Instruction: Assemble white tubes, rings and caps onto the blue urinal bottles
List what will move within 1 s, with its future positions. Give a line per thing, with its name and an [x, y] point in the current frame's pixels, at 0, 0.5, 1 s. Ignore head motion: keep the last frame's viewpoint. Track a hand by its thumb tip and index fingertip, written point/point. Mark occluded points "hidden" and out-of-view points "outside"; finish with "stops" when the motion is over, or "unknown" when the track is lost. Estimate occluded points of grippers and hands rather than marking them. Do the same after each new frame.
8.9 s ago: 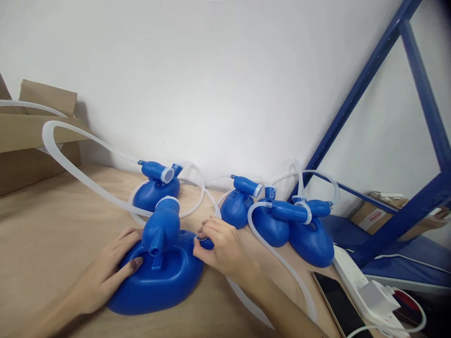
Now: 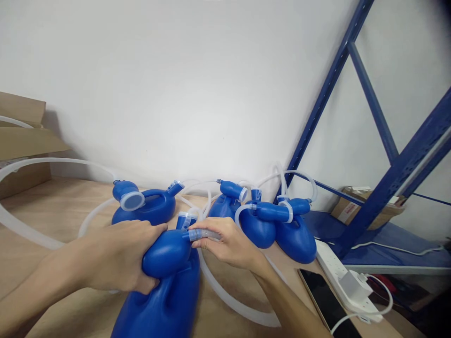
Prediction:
right hand: [190, 243]/[184, 232] [197, 250]/[191, 235] [197, 242]/[197, 239]

